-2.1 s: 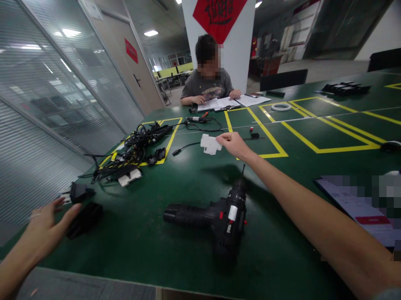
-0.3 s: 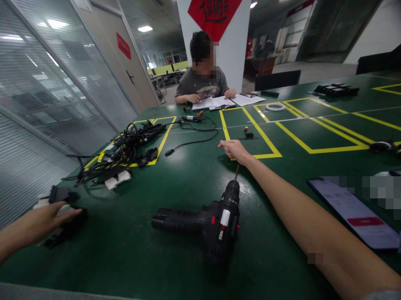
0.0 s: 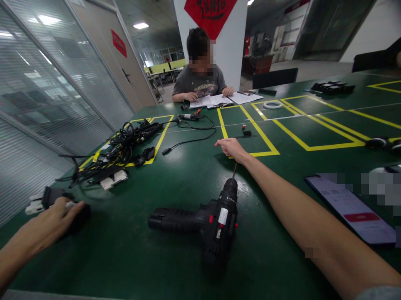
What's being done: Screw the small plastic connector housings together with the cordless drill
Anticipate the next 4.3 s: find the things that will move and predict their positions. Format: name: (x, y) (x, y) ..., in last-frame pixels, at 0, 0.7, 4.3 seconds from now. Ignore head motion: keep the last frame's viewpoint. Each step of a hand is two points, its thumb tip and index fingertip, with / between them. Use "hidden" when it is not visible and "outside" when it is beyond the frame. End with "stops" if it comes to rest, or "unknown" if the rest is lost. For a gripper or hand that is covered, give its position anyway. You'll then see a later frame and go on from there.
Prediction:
right hand: (218, 142)/(217, 145) (199, 166)/(188, 159) (221, 147)/(215, 141)

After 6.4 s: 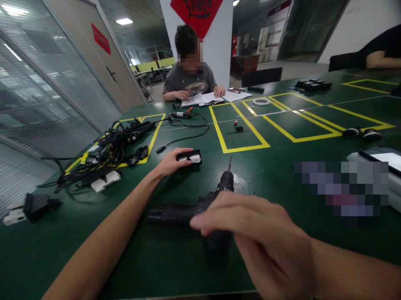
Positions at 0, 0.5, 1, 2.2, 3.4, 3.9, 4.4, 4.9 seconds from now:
black cordless drill: (206, 205) (206, 205) (224, 183) (250, 159) (245, 168) (243, 168) (235, 171) (242, 169)
white plastic connector: (194, 158) (191, 159) (191, 159) (202, 152) (199, 150) stops
black plastic connector housing: (189, 157) (191, 158) (191, 158) (201, 151) stops
left hand: (191, 163)/(192, 151) (191, 194)/(191, 172) (217, 200)/(207, 197) (203, 154)/(204, 150) stops
right hand: (253, 239)/(224, 207) (241, 166)/(231, 168) (233, 191)/(222, 184) (235, 168)/(231, 173) (230, 185)/(230, 189) (228, 185)/(230, 189) (221, 194)/(216, 179) (227, 190)/(227, 191)

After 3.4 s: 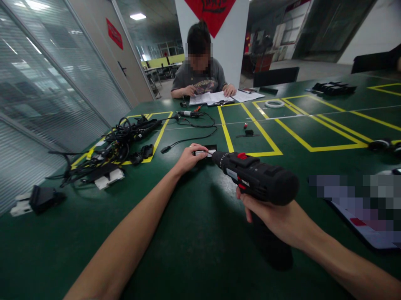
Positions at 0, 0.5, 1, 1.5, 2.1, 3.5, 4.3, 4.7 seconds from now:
black cordless drill: (259, 185) (258, 182) (249, 186) (257, 182) (260, 188) stops
right hand: (238, 198)/(238, 202) (236, 198)/(238, 201) (229, 209)/(223, 189) (235, 204)/(234, 204) stops

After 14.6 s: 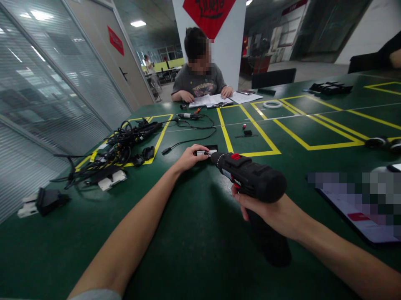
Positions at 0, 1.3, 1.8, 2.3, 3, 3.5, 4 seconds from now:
right hand: (233, 197)/(232, 197) (234, 198)/(234, 200) (235, 199)/(235, 200) (234, 200)/(234, 199) (234, 198)/(234, 198) (235, 196)/(238, 203) (234, 196)/(234, 199)

